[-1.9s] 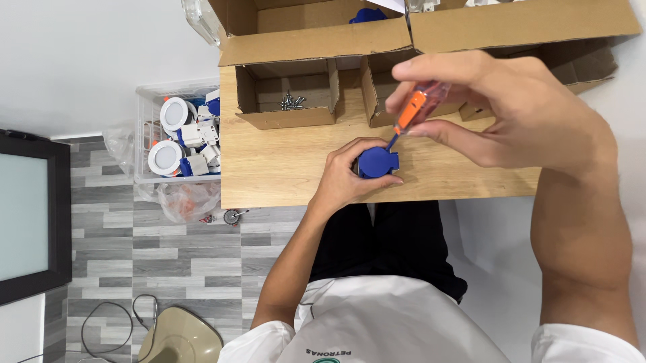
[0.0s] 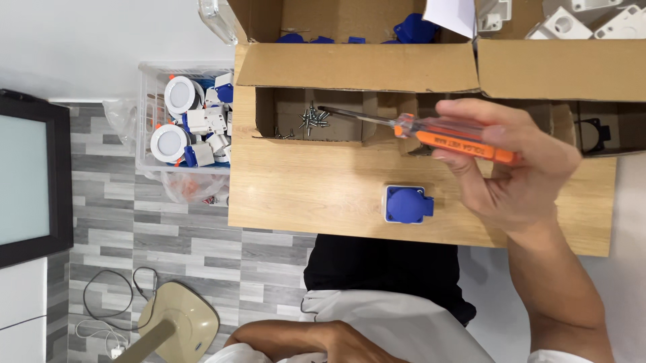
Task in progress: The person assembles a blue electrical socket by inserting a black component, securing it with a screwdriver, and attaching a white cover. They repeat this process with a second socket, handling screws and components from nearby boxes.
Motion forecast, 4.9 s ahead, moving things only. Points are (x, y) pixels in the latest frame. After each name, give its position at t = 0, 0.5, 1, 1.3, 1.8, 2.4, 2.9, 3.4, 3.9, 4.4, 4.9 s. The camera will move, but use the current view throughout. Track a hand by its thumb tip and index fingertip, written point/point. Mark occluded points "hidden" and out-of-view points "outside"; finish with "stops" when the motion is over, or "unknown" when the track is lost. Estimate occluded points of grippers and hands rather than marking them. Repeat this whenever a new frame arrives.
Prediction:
orange-handled screwdriver: (424, 131) (379, 120) (376, 122) (394, 127) (437, 161) (519, 261) (486, 285) (494, 286) (496, 288) (538, 294) (584, 244)
small silver screw: hidden hidden hidden (314, 98) (333, 113) (369, 202) (358, 265) (363, 260) (361, 260) (379, 281) (437, 244)
right hand: (451, 148)/(486, 133) (407, 141)/(413, 135) (398, 137)/(391, 137) (424, 151)/(439, 152) (463, 189)/(501, 197) (573, 299)/(641, 307) (530, 309)/(579, 306) (539, 312)/(587, 309) (541, 315)/(589, 313) (609, 320)/outside outside

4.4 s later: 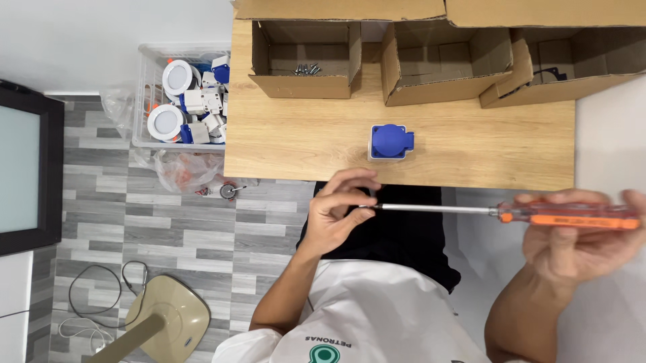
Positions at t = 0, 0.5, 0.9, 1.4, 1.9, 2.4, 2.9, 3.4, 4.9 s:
orange-handled screwdriver: (507, 212) (532, 130) (505, 108) (481, 111) (479, 112) (476, 113) (478, 122) (471, 121) (464, 116)
small silver screw: (363, 206) (412, 154) stops
left hand: (373, 212)/(375, 202) (407, 167)/(403, 126) (404, 162)/(406, 133) stops
right hand: (567, 224)/(627, 196) (590, 118)/(582, 88) (531, 112)/(610, 26) (477, 122)/(543, 46) (485, 119)/(501, 45) (451, 133)/(500, 55) (497, 136)/(487, 77) (431, 150)/(479, 72) (422, 130)/(472, 73)

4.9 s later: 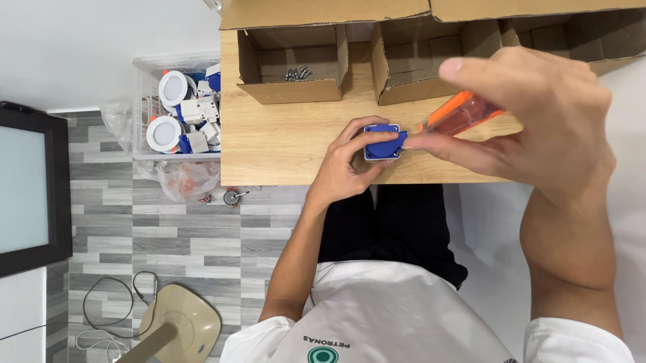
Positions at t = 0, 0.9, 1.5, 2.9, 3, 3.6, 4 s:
orange-handled screwdriver: (444, 119) (439, 128) (432, 133) (430, 122) (429, 123) (429, 137) (432, 117)
right hand: (405, 134)/(449, 76) (412, 155)/(444, 82) (402, 153)/(438, 98) (416, 145)/(440, 82) (406, 149)/(438, 81) (442, 148)/(432, 106) (409, 141)/(455, 74)

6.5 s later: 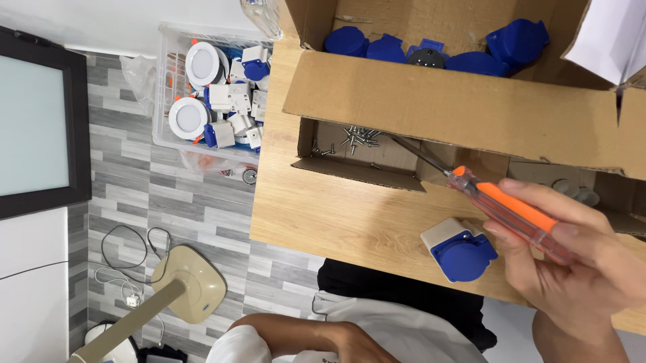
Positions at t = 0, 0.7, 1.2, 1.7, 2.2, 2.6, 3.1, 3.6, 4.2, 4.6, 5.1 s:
orange-handled screwdriver: (474, 188) (468, 188) (543, 236) (582, 333) outside outside outside outside outside outside outside
small silver screw: hidden hidden (401, 143) (421, 246) (396, 334) (397, 336) (402, 334) (409, 347) (463, 342) outside outside
right hand: (495, 228)/(565, 235) (489, 227)/(553, 230) (587, 280)/outside outside outside outside outside outside outside outside outside

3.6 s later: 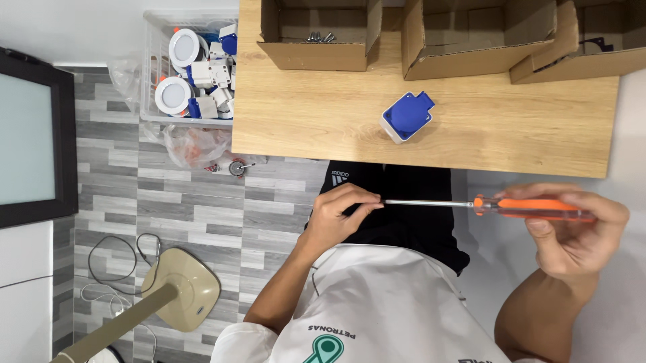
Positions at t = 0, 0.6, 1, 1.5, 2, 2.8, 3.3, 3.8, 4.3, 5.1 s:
orange-handled screwdriver: (485, 206) (536, 140) (517, 118) (491, 110) (497, 107) (496, 118) (494, 115) (491, 123) (488, 129) (481, 126)
small silver screw: (380, 202) (412, 150) (416, 136) (417, 137) (417, 139) stops
left hand: (380, 204)/(379, 203) (402, 144)/(407, 102) (409, 145)/(425, 97) (414, 143)/(424, 97) stops
right hand: (535, 219)/(569, 202) (613, 144)/(578, 123) (556, 120)/(619, 58) (477, 120)/(545, 47) (500, 123)/(549, 30) (500, 134)/(529, 62) (459, 131)/(534, 57) (478, 141)/(517, 64) (500, 139)/(495, 84) (484, 141)/(489, 77)

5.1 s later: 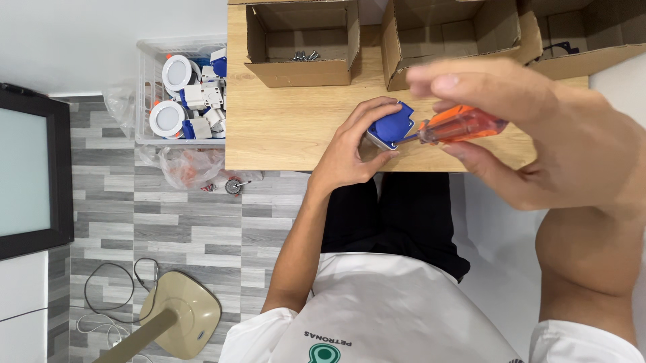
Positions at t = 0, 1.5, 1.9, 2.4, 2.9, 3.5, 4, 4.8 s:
orange-handled screwdriver: (444, 128) (429, 123) (436, 121) (435, 117) (430, 122) (430, 117) (430, 134) (432, 131)
right hand: (450, 141)/(444, 83) (427, 136)/(431, 80) (412, 140)/(455, 72) (439, 130)/(433, 83) (398, 153)/(431, 83) (410, 138)/(442, 78) (447, 141)/(416, 115) (435, 141)/(436, 104)

